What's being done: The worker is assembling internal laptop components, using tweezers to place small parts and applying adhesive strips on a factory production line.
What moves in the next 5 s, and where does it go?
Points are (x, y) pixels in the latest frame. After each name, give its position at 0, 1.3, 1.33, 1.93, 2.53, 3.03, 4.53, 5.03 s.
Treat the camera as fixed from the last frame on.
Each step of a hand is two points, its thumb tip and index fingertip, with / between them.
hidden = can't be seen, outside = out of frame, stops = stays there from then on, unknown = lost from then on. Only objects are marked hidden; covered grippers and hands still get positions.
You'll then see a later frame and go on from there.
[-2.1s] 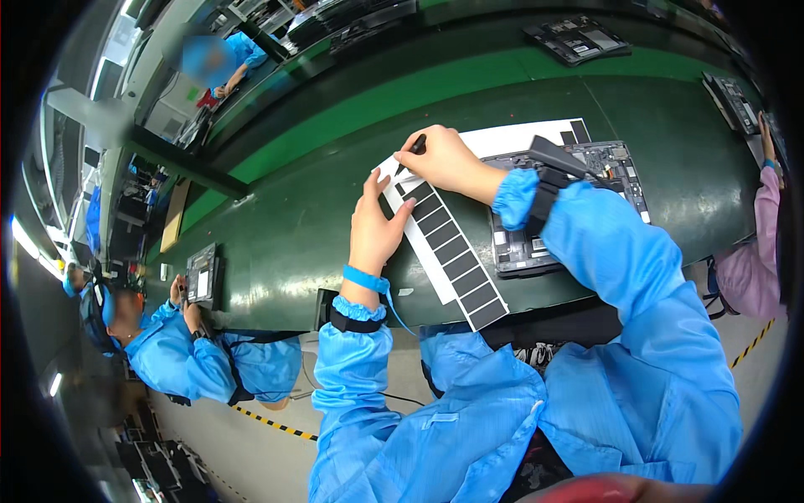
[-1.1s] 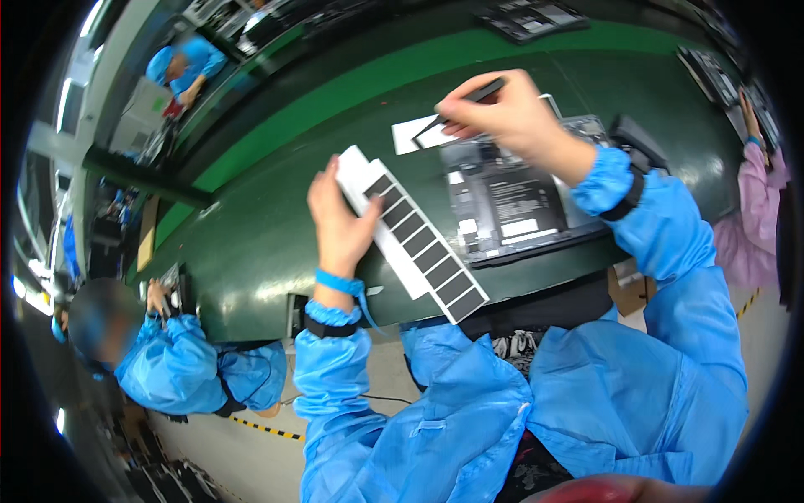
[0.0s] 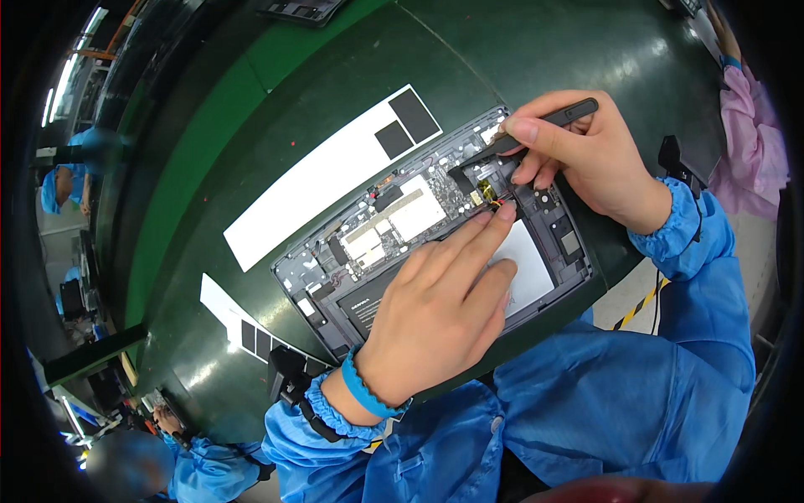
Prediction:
black tweezers: (534, 128) (584, 170) (581, 170) hidden hidden hidden (476, 45) (493, 39)
open laptop chassis: (433, 245) (401, 296) (397, 304) (163, 170) (134, 223) stops
open laptop chassis: (301, 9) (301, 9) (301, 9) (301, 9) outside (270, 32) (461, 258) (461, 258)
long white sheet with a few black strips: (333, 174) (333, 174) (333, 174) (333, 174) (333, 174) (333, 174) (326, 150) (335, 158)
left hand: (492, 294)/(507, 266) (518, 274)/(503, 279) (519, 275)/(504, 281) outside (422, 471)/(394, 475) (449, 382)/(409, 390) (363, 179)/(341, 138) (395, 195)/(345, 133)
right hand: (522, 129)/(501, 128) (565, 205)/(559, 149) (568, 205)/(562, 146) (228, 43)/(236, 20) outside outside outside/(463, 36) (457, 33)/(489, 41)

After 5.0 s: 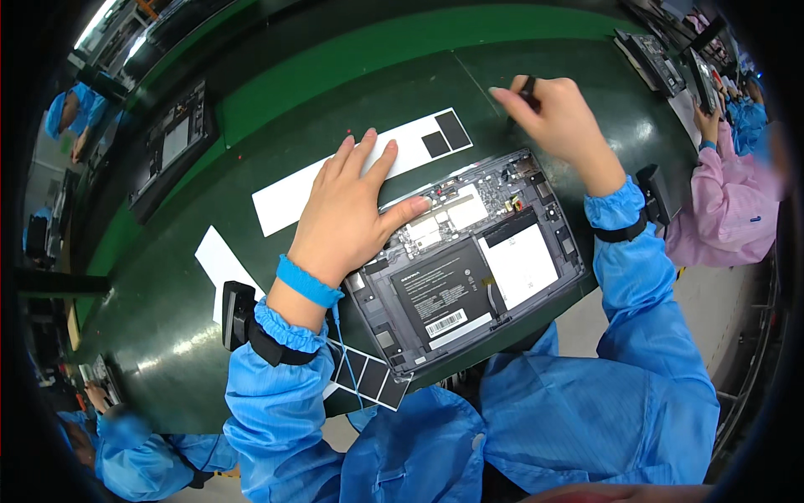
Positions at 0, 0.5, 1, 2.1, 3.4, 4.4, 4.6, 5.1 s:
black tweezers: (521, 101) (479, 109) (484, 111) (518, 117) (505, 152) (526, 136) (512, 119) (469, 140)
sheet with a row of black adhesive strips: (358, 373) (358, 373) (358, 373) (358, 373) (358, 373) (358, 373) (358, 373) (319, 349)
small black adhesive strip: hidden hidden hidden (450, 154) (452, 188) (442, 190) (447, 194) hidden
left hand: (422, 203)/(388, 144) (434, 211)/(401, 151) (452, 218)/(429, 157) (438, 194)/(416, 151) (442, 188)/(419, 208) (438, 192)/(402, 219) (413, 224)/(377, 243) (329, 348)/(291, 301)
right hand: (500, 90)/(516, 102) (453, 103)/(462, 114) (458, 109)/(465, 117) (492, 113)/(489, 117) (479, 157)/(480, 157) (494, 127)/(493, 134) (500, 114)/(491, 117) (447, 133)/(437, 136)

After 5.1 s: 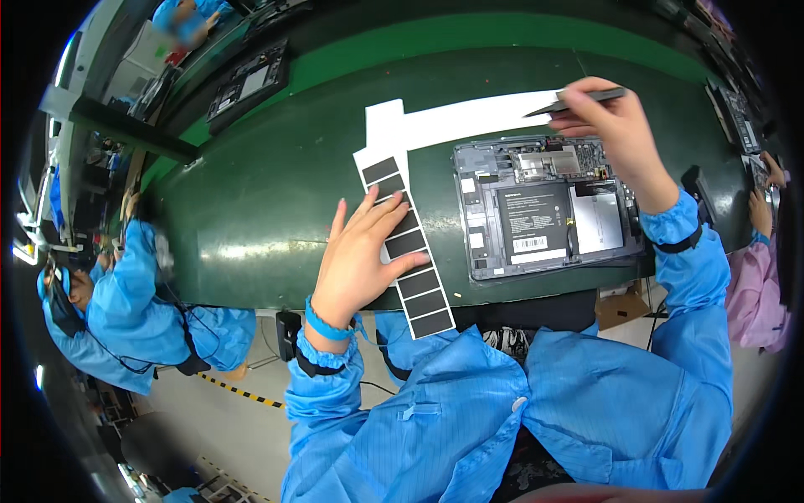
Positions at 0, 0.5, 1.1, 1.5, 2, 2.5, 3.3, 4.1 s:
black tweezers: (575, 103) (420, 135) (419, 136) (421, 137) (422, 141) (425, 133) (426, 140) (554, 144)
small black adhesive strip: hidden hidden hidden hidden (393, 165) (394, 165) (396, 169) (509, 175)
left hand: (411, 252)/(394, 198) (416, 206)/(385, 160) (413, 206)/(384, 160) (415, 207)/(385, 160) (414, 204)/(385, 160) (413, 202)/(383, 158) (412, 203)/(385, 159) (510, 243)/(531, 223)
right hand: (561, 92)/(552, 97) (407, 138)/(415, 140) (406, 138)/(417, 141) (406, 143)/(411, 138) (403, 152)/(400, 144) (408, 145)/(408, 140) (408, 155)/(404, 149) (540, 143)/(535, 133)

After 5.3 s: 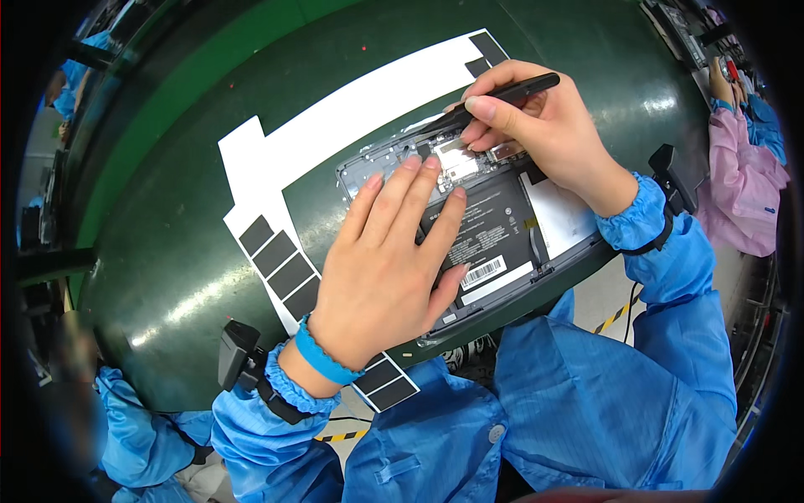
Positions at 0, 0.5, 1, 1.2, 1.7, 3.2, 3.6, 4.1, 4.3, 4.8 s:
black tweezers: (484, 103) (348, 124) (276, 175) (280, 170) (280, 184) (579, 96) (580, 98) (591, 63) (600, 67) (608, 173)
open laptop chassis: (475, 220) (475, 220) (475, 220) (475, 220) (475, 220) (475, 220) (475, 220) (475, 220) (475, 220) (481, 197)
sheet with a row of black adhesive strips: (308, 299) (308, 299) (334, 308) (334, 310) (334, 309) (266, 294) (266, 294) (266, 294) (266, 294) (319, 316)
small black adhesive strip: hidden hidden (266, 225) (266, 225) (268, 223) (526, 136) (526, 136) hidden hidden hidden
left hand: (445, 268)/(455, 196) (321, 252)/(290, 216) (293, 253)/(250, 223) (294, 253)/(252, 223) (295, 250)/(254, 218) (543, 244)/(563, 205) (542, 243)/(563, 199) (552, 226)/(569, 167) (555, 227)/(566, 168) (411, 329)/(350, 277)
right hand: (470, 110)/(464, 102) (321, 138)/(332, 135) (258, 193)/(277, 184) (258, 188)/(275, 179) (265, 204)/(269, 191) (573, 93)/(557, 94) (573, 94)/(557, 94) (591, 55)/(566, 46) (591, 56)/(570, 47) (596, 191)/(598, 149)

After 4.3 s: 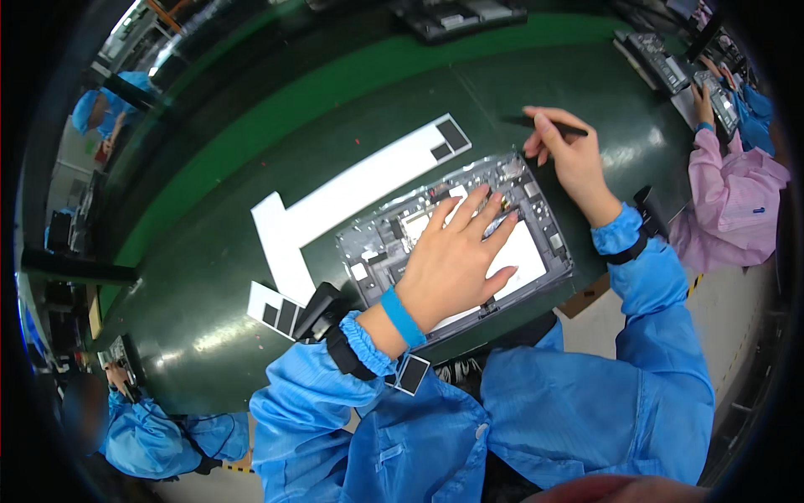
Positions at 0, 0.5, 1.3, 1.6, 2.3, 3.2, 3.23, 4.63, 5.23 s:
black tweezers: (549, 126) (562, 218) (382, 38) (431, 20) (530, 3) (550, 85) (536, 81) (522, 108) (528, 139)
open laptop chassis: (455, 251) (450, 248) (317, 85) (287, 108) stops
open laptop chassis: (459, 15) (459, 15) (459, 15) (459, 15) (449, 12) (503, 253) stops
sheet with a row of black adhesive strips: (295, 322) (327, 330) (335, 317) (329, 325) (334, 312) (304, 248) stops
long white sheet with a few black strips: (373, 176) (373, 176) (373, 176) (373, 176) (373, 176) (373, 176) (404, 162) (411, 160) (413, 153)
small black adhesive strip: hidden hidden hidden hidden hidden hidden hidden (477, 134) (481, 182)
left hand: (510, 268)/(516, 220) (397, 349)/(352, 307) (356, 344)/(331, 307) (354, 361)/(333, 321) (354, 349)/(330, 318) (484, 198)/(459, 171) (488, 186)/(461, 158) (508, 181)/(477, 140) (475, 152)/(449, 169)
right hand: (539, 119)/(524, 112) (551, 235)/(552, 199) (370, 46)/(372, 32) (414, 2)/outside (521, 0)/outside (549, 92)/(527, 97) (526, 83)/(508, 92) (506, 106)/(504, 107) (524, 126)/(523, 133)

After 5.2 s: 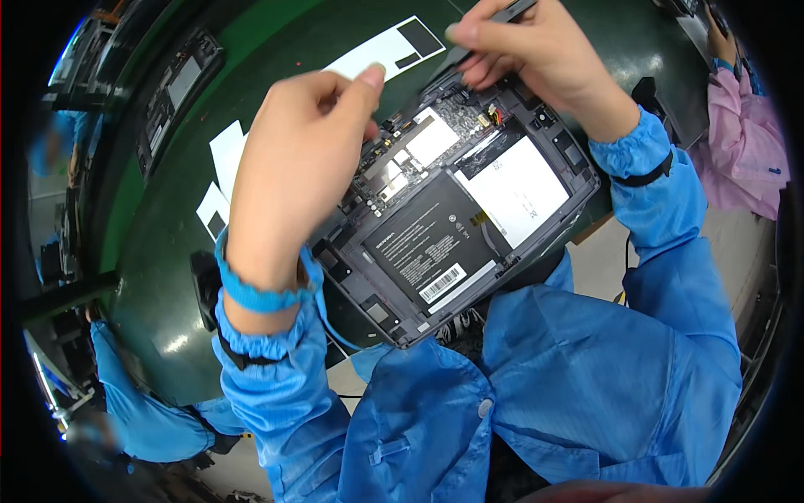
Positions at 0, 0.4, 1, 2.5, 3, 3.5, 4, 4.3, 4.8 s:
black tweezers: (471, 48) (470, 63) (470, 64) (465, 32) (372, 61) (237, 161) (230, 179) (217, 177) (434, 112)
sheet with a row of black adhesive strips: (217, 220) (217, 220) (217, 220) (217, 220) (291, 273) (305, 262) (309, 260) (306, 260) (272, 270)
small black adhesive strip: hidden hidden hidden hidden hidden (234, 210) (233, 212) (215, 220) (375, 167)
left hand: (384, 78)/(361, 105) (398, 133)/(383, 148) (398, 124)/(380, 147) (333, 148)/(304, 203) (277, 284)/(246, 263) (274, 233)/(224, 211) (275, 229)/(226, 210) (276, 228)/(228, 209) (360, 262)/(366, 240)
right hand: (461, 29)/(463, 39) (444, 56)/(446, 62) (438, 68)/(448, 73) (459, 20)/(447, 28) (329, 81)/(336, 82) (225, 172)/(239, 165) (220, 193)/(224, 181) (209, 189)/(214, 178) (416, 109)/(408, 107)

